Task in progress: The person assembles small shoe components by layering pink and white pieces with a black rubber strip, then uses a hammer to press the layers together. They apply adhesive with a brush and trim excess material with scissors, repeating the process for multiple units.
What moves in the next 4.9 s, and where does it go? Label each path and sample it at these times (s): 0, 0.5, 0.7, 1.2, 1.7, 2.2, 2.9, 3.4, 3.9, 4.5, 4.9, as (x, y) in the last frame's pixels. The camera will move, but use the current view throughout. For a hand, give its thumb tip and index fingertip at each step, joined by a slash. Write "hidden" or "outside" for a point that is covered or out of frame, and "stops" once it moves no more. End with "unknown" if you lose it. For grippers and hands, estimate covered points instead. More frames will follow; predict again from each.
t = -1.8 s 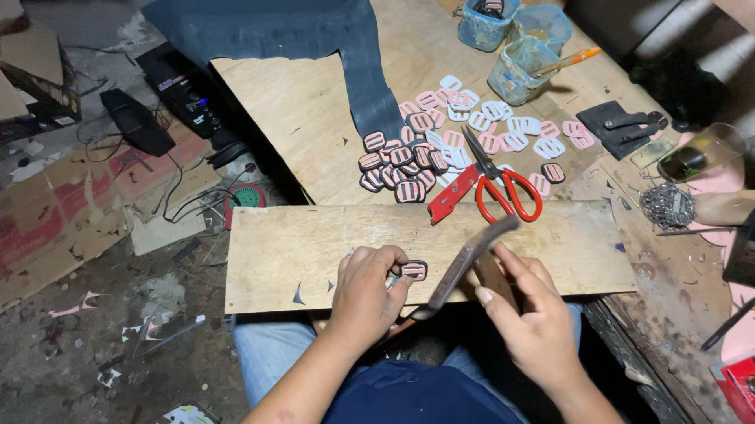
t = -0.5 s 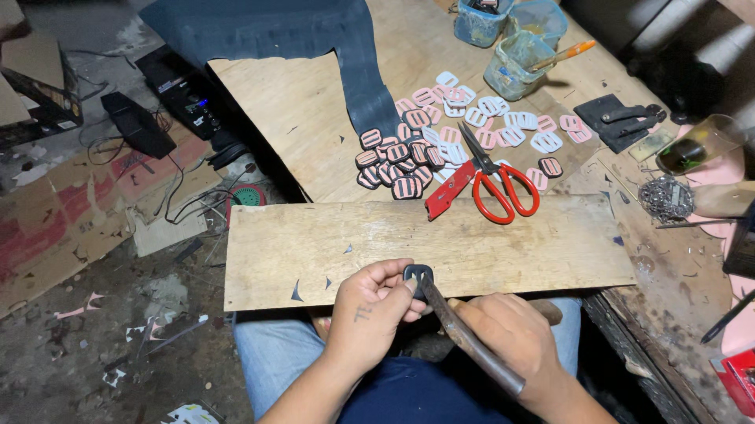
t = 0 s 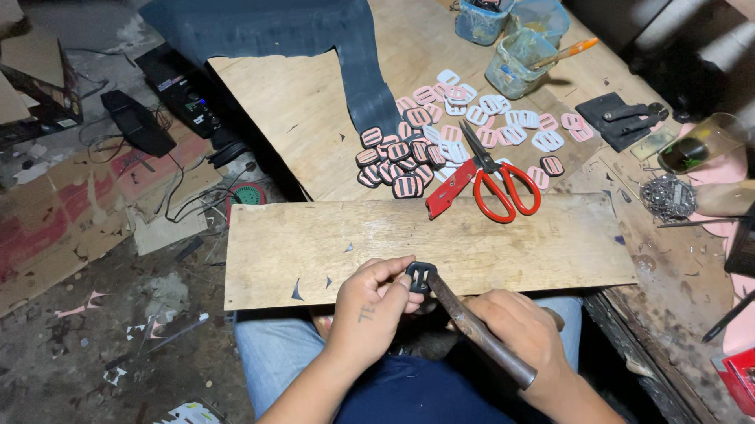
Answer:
hammer with wooden handle: (481, 332) (462, 348) (470, 324) (472, 273) (423, 236) (415, 241) (447, 272) (442, 271) (485, 255) (462, 241) (476, 236)
pink and black buckle piece: (420, 277) (425, 281) (432, 282) (403, 259) (389, 245) (389, 233) (416, 262) (413, 246) (428, 262) (428, 231) (436, 243)
left hand: (406, 279)/(413, 260) (410, 283)/(421, 271) (406, 294)/(422, 272) (396, 284)/(400, 265) (391, 266)/(388, 250) (388, 260)/(386, 248) (416, 288)/(413, 279) (412, 276)/(410, 266) (430, 285)/(424, 271) (429, 251)/(420, 222) (440, 262)/(420, 213)
right hand: (466, 335)/(466, 308) (445, 341)/(441, 310) (451, 332)/(452, 307) (456, 291)/(453, 265) (410, 253)/(408, 227) (413, 259)/(401, 227) (439, 287)/(430, 258) (435, 281)/(426, 249) (469, 271)/(464, 242) (455, 255)/(442, 224) (464, 253)/(456, 227)

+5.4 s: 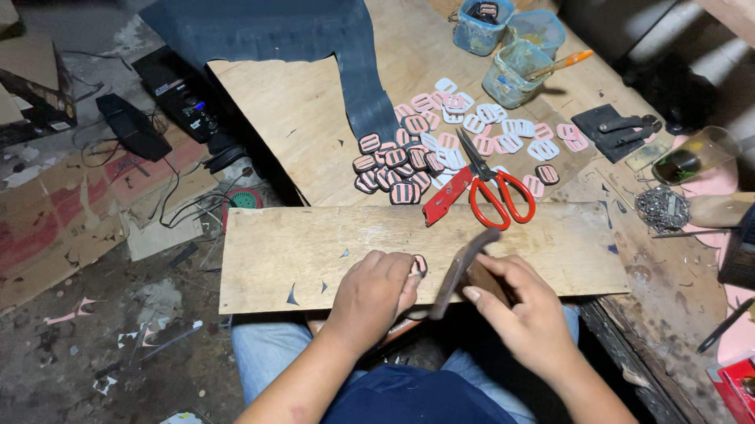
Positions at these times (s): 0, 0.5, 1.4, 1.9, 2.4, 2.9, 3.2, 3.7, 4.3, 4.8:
hammer with wooden handle: (472, 272) (482, 340) (474, 347) (471, 357) (474, 253) (441, 255) (428, 255) (438, 250) (447, 261) (445, 251)
pink and black buckle piece: (418, 266) (425, 298) (431, 302) (420, 293) (410, 256) (405, 246) (399, 244) (394, 245) (402, 248) (405, 251)
left hand: (414, 282)/(412, 261) (425, 305)/(428, 293) (418, 305)/(427, 290) (404, 293)/(410, 274) (407, 280)/(405, 271) (400, 264)/(396, 245) (393, 267)/(392, 243) (384, 267)/(387, 239) (392, 270)/(394, 240) (406, 266)/(397, 240)
right hand: (475, 295)/(480, 265) (468, 355)/(468, 325) (459, 358)/(455, 320) (451, 364)/(452, 336) (458, 279)/(465, 258) (440, 274)/(430, 246) (426, 268)/(418, 241) (426, 271)/(419, 243) (438, 277)/(431, 244) (437, 262)/(435, 232)

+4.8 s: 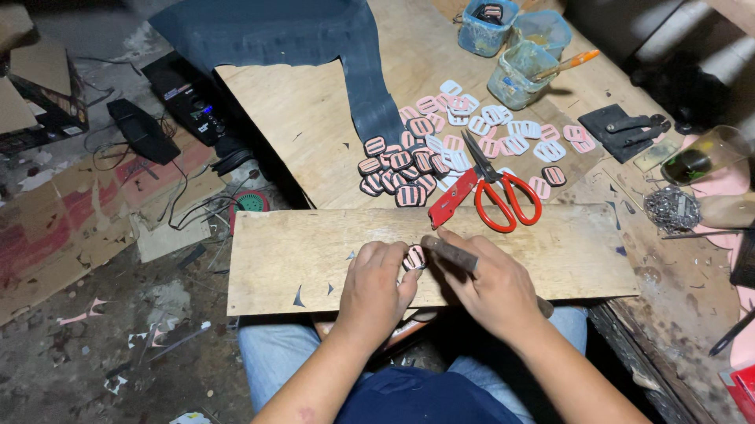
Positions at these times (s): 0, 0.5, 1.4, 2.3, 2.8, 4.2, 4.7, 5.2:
hammer with wooden handle: (452, 256) (460, 265) (477, 282) stops
pink and black buckle piece: (413, 258) (420, 247) (459, 184) (426, 162) (424, 172) (463, 251) (429, 237) (428, 227)
glue tub with orange brush: (521, 75) (521, 75) (521, 75) (511, 53) (516, 106) (519, 251) stops
thin metal rod: (698, 236) (698, 236) (698, 236) (698, 236) (698, 236) (647, 269) (678, 265) (681, 294)
left hand: (413, 273)/(405, 248) (400, 246)/(406, 235) (461, 185)/(457, 174) (427, 163)/(423, 157) (422, 174)/(421, 161) (461, 249)/(463, 234) (423, 239)/(429, 223) (423, 231)/(429, 214)
right hand: (443, 269)/(442, 240) (464, 272)/(463, 240) (515, 200)/(511, 196) (515, 26)/(541, 11) (531, 106)/(557, 77) (722, 255)/(745, 265) (664, 277)/(688, 286) (647, 269)/(645, 265)

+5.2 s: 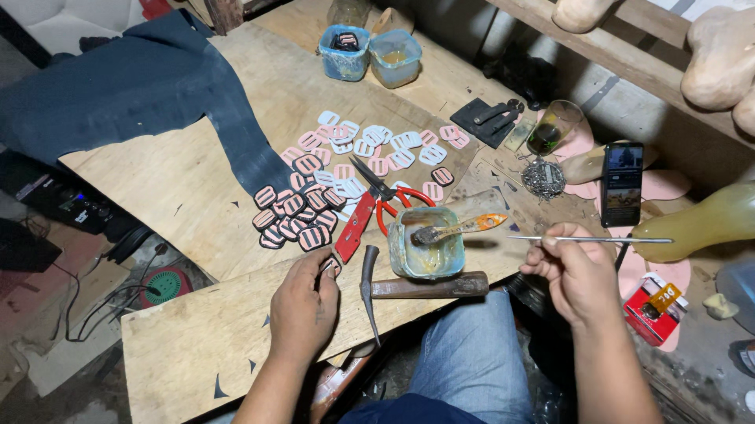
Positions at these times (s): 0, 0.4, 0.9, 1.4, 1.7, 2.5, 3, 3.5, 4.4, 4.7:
pink and black buckle piece: (330, 266) (336, 267) (335, 268) (363, 317) (419, 371) (417, 381) stops
thin metal rod: (592, 239) (493, 250) (489, 251) (564, 306) (552, 362) outside outside outside outside outside
left hand: (326, 272)/(328, 251) (332, 274)/(334, 253) (330, 277)/(332, 256) (365, 328)/(364, 309) (426, 388)/(431, 381) (428, 409)/(426, 395) (423, 417)/(423, 402) (421, 412)/(420, 393) (423, 412)/(421, 391) (416, 415)/(418, 396)
right hand: (551, 239)/(548, 236) (471, 261)/(471, 252) (462, 260)/(462, 252) (542, 329)/(535, 316) (521, 397)/(510, 375) outside/(479, 416) outside/(477, 422) outside outside/(470, 418) outside/(468, 415)

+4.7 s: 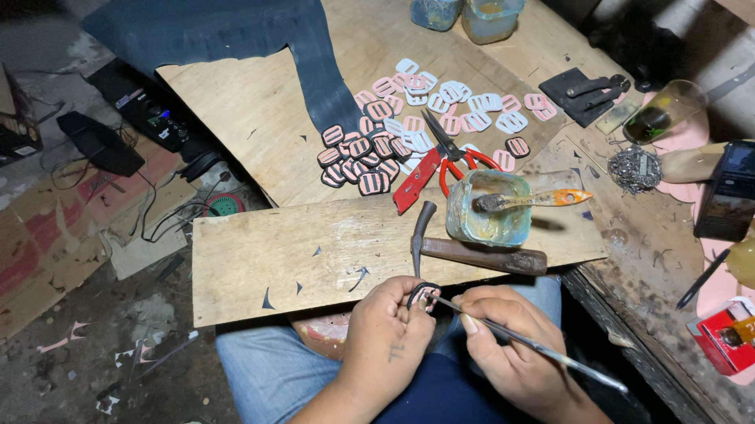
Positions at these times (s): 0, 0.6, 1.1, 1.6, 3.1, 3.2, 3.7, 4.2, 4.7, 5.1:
pink and black buckle piece: (423, 297) (300, 171) stops
pink and black buckle piece: hidden hidden hidden hidden (378, 228) (379, 233) (395, 271) (358, 309) (361, 314) (359, 316)
thin metal rod: (528, 343) (570, 227) (610, 196) (619, 240) stops
red-handled scissors: (454, 154) (454, 154) (454, 154) (454, 154) (454, 154) (454, 154) (461, 168) (452, 312) (448, 362) (447, 362)
left hand: (422, 307)/(426, 294) (291, 150)/(281, 137) (337, 162)/(320, 144) (377, 181)/(373, 160) (369, 234)/(371, 220) (372, 237)/(375, 220) (396, 278)/(399, 251) (349, 309)/(345, 292) (348, 317)/(341, 301) (339, 315)/(344, 298)
right hand: (467, 321)/(469, 308) (544, 265)/(549, 248) (614, 222)/(624, 219) (531, 268)/(565, 229) (570, 187)/(576, 169) (527, 209)/(534, 203) (463, 183)/(489, 158) (451, 344)/(450, 301) (451, 411)/(428, 402) (452, 403)/(431, 405)

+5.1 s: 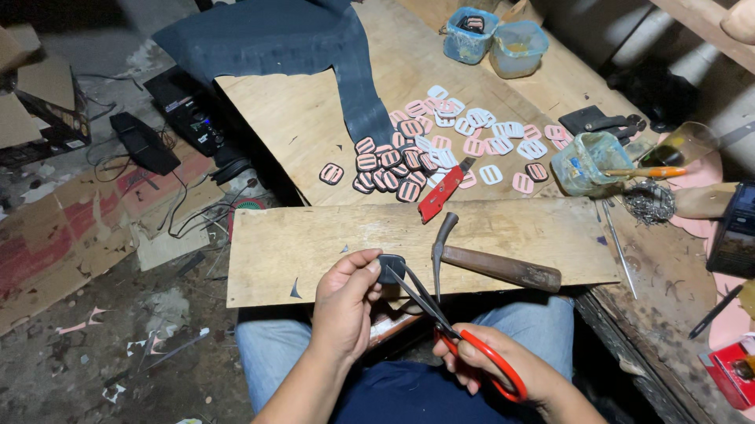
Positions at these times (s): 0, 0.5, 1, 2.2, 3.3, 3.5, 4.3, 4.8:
pink and black buckle piece: (390, 269) (388, 267) (383, 261) (384, 268) (382, 248) (386, 252) (386, 255) (385, 249)
red-handled scissors: (457, 333) (444, 327) (443, 330) (444, 323) (444, 310) (440, 311) (442, 313) (435, 308)
left hand: (375, 266)/(379, 254) (375, 264)/(378, 257) (374, 266)/(374, 252) (370, 261)/(381, 270) (376, 253)/(376, 248) (378, 255)/(378, 250) (373, 249)/(381, 256) (371, 248)/(379, 254)
right hand: (462, 346)/(443, 355) (440, 345)/(440, 354) (440, 351)/(449, 356) (444, 342)/(443, 347) (443, 334)/(439, 335) (441, 335)/(434, 337) (443, 328)/(435, 340) (437, 320)/(432, 341)

